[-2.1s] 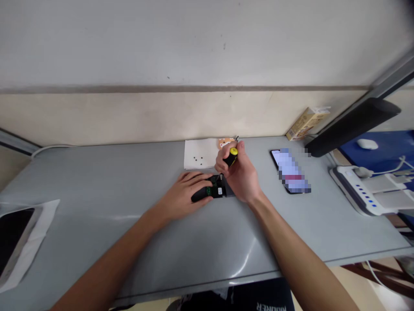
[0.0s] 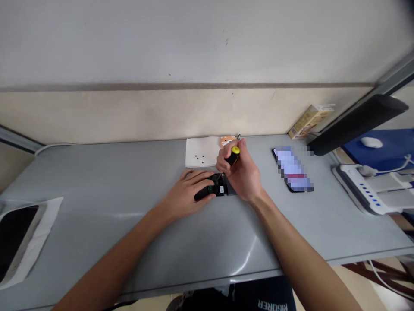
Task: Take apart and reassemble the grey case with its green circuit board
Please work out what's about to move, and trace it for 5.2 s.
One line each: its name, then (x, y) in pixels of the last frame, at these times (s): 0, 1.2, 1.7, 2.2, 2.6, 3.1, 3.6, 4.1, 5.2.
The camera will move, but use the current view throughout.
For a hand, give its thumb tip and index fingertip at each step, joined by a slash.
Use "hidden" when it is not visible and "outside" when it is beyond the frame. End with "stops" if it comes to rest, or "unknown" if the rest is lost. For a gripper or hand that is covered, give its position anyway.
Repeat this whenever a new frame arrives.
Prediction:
black and yellow screwdriver: (232, 160) (230, 161) (232, 160) (231, 161) (231, 161) (255, 151) (279, 149) (249, 152) (213, 157)
left hand: (213, 194)/(216, 187) (214, 195)/(217, 185) (214, 194)/(216, 185) (214, 195)/(216, 186) (214, 195)/(216, 185) (204, 181)/(207, 183) (220, 153)/(219, 155) (192, 170)/(198, 172) (192, 177)/(200, 178)
right hand: (244, 135)/(231, 157) (243, 135)/(230, 158) (242, 136)/(230, 158) (242, 136)/(230, 158) (245, 135)/(231, 158) (279, 124)/(265, 149) (294, 125)/(282, 145) (265, 127)/(257, 148) (219, 132)/(218, 153)

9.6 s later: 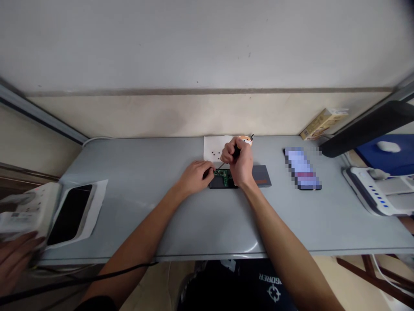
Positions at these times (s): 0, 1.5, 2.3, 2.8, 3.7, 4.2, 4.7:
black and yellow screwdriver: (232, 156) (236, 153) (277, 152) (274, 157) hidden hidden (266, 170)
left hand: (211, 170)/(215, 172) (215, 170)/(216, 172) (204, 164)/(202, 166) (204, 166)/(206, 166) (202, 158)/(205, 157) (232, 154)/(231, 153) (231, 193)/(234, 172)
right hand: (234, 139)/(235, 153) (241, 135)/(241, 150) (287, 135)/(276, 151) (274, 146)/(266, 160) (277, 145)/(269, 159) (281, 144)/(271, 159) (255, 166)/(254, 167)

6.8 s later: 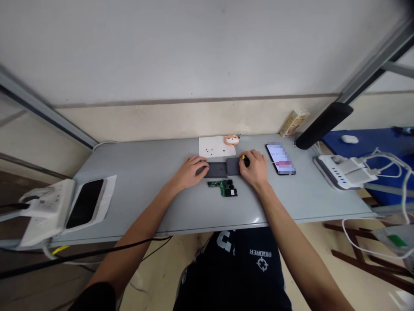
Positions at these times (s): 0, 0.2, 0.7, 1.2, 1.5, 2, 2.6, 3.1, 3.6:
black and yellow screwdriver: (248, 161) (246, 162) (241, 162) (238, 164) stops
left hand: (208, 169)/(210, 168) (204, 167)/(207, 168) (201, 165)/(206, 162) (223, 186)/(227, 182) (211, 171)/(214, 168) (200, 166)/(202, 161) (214, 180)/(213, 178) (197, 163)/(198, 157) (198, 164)/(200, 159)
right hand: (242, 160)/(239, 157) (241, 160)/(238, 159) (235, 160)/(234, 158) (235, 167)/(231, 159) (234, 164)/(232, 159) stops

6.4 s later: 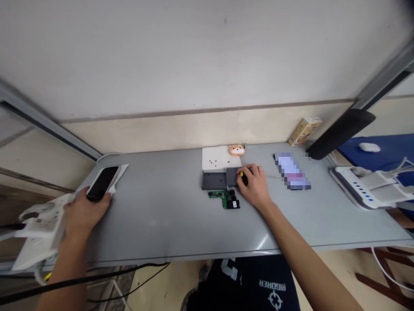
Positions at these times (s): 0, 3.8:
black phone with white tissue: (103, 183) (110, 171)

